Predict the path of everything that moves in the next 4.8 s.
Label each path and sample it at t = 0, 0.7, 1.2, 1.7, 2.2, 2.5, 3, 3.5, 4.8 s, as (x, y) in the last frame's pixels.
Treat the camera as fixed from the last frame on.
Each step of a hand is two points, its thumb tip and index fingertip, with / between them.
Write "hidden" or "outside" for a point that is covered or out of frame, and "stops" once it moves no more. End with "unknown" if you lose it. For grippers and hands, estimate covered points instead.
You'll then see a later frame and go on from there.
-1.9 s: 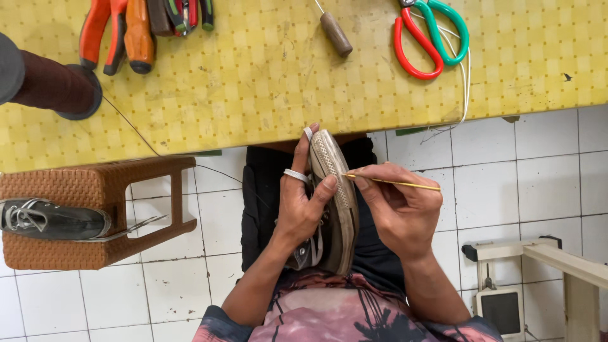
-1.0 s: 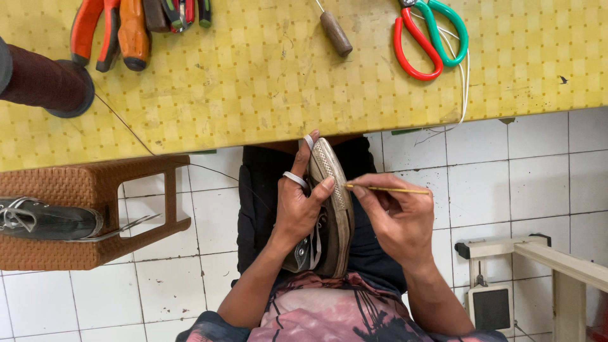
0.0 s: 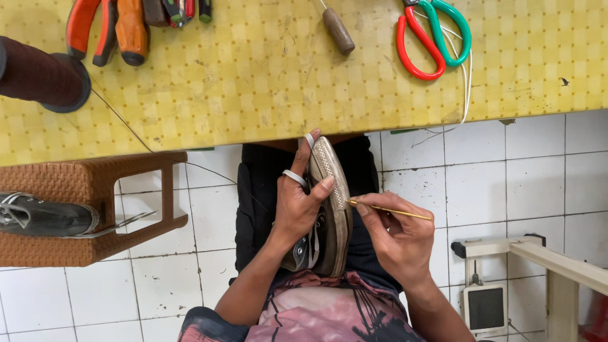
thin gold stick tool: (389, 210) (389, 207) (389, 215) (389, 224) (389, 225) (389, 226) (389, 232) (388, 198) (388, 233)
right hand: (358, 205)/(357, 207) (360, 206)/(359, 203) (361, 212)/(359, 211) (362, 222)/(361, 220) (361, 224)/(361, 220) (361, 224)/(361, 221) (361, 229)/(361, 227) (355, 191)/(355, 193) (359, 229)/(362, 228)

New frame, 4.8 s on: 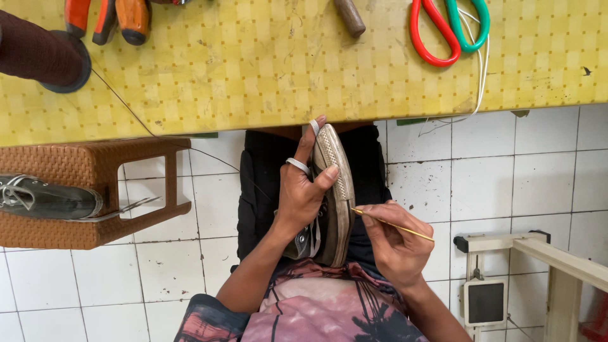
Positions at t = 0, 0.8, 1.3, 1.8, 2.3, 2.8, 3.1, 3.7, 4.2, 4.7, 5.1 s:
black high-top sneaker: (331, 204) (323, 221) (316, 235) (314, 232) stops
thin gold stick tool: (392, 224) (399, 231) (385, 213) (378, 210) (375, 207) (375, 212) (376, 210) (374, 220) (373, 228) (371, 240) (372, 240)
left hand: (336, 173)/(322, 125) (326, 165)/(324, 122) (321, 175)/(312, 141) (319, 172)/(304, 141) (320, 173)/(305, 141) (317, 172)/(304, 141) (316, 173)/(304, 143) (314, 173)/(303, 144) stops
right hand: (363, 219)/(367, 218) (371, 231)/(373, 226) (354, 216)/(353, 212) (348, 216)/(348, 212) (348, 212)/(345, 206) (347, 216)/(345, 212) (350, 214)/(348, 211) (347, 222)/(344, 221) (346, 231)/(344, 228) (344, 242)/(342, 239) (345, 243)/(343, 240)

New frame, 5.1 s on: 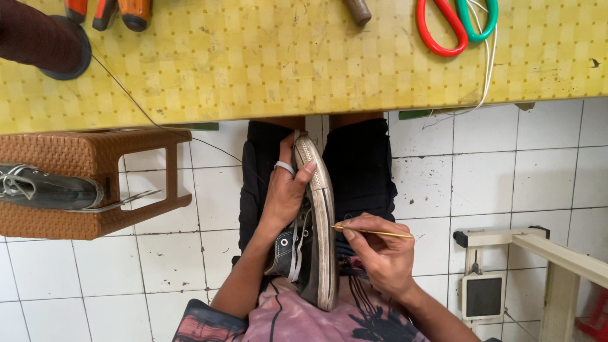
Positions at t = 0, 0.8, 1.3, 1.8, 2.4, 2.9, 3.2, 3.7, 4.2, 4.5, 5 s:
black high-top sneaker: (312, 226) (310, 226) (308, 226) (306, 227) (308, 226) (306, 216) (304, 194) (323, 189) (358, 175) (369, 169) (377, 173)
thin gold stick tool: (373, 232) (371, 230) (367, 232) (366, 239) (406, 211) (369, 227) (356, 222) hidden hidden hidden hidden
left hand: (312, 168)/(302, 139) (308, 166)/(298, 141) (305, 166)/(296, 139) (303, 167)/(294, 140) (296, 171)/(296, 141) (290, 163)/(285, 116) (293, 144)/(271, 99) (306, 160)/(278, 96) (191, 247)/(236, 259) (220, 195)/(217, 179) (352, 197)/(349, 143)
right hand: (346, 235)/(344, 232) (344, 233)/(343, 230) (343, 235)/(341, 234) (341, 242)/(338, 241) (393, 213)/(382, 209) (357, 245)/(345, 212) (335, 267)/(346, 199) (360, 243)/(343, 208) (399, 208)/(349, 200) (376, 201)/(347, 202) (364, 209)/(344, 212)

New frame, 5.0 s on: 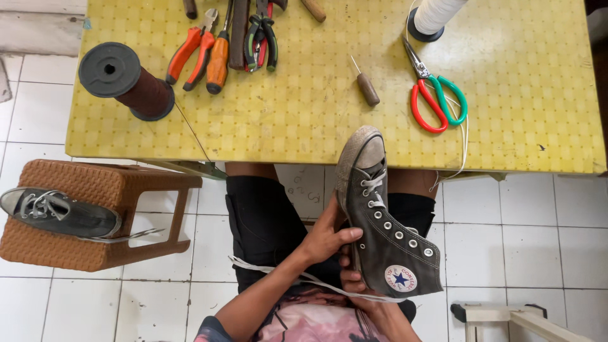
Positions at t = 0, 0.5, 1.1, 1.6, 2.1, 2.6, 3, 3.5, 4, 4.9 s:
black high-top sneaker: (378, 220) (362, 215) (356, 211) (355, 212) (349, 224) (343, 219) (366, 199) (390, 162) (378, 160) (388, 156)
thin gold stick tool: hidden hidden (387, 213) (386, 217) (396, 247) (384, 243) (394, 232) (407, 217) (421, 202) (423, 195)
left hand: (360, 233)/(357, 190) (355, 226)/(340, 176) (355, 225)/(338, 175) (357, 227)/(337, 176) (320, 213)/(348, 213) (318, 209)/(339, 203) (349, 207)/(355, 183) (393, 257)/(364, 173) (373, 244)/(349, 178) (383, 236)/(360, 171)
right hand: (365, 257)/(346, 257) (392, 234)/(376, 215) (380, 229)/(370, 201) (375, 231)/(369, 203) (388, 279)/(389, 229) (359, 266)/(379, 222) (377, 246)/(394, 219) (402, 210)/(407, 189) (406, 209)/(410, 181) (398, 209)/(417, 179)

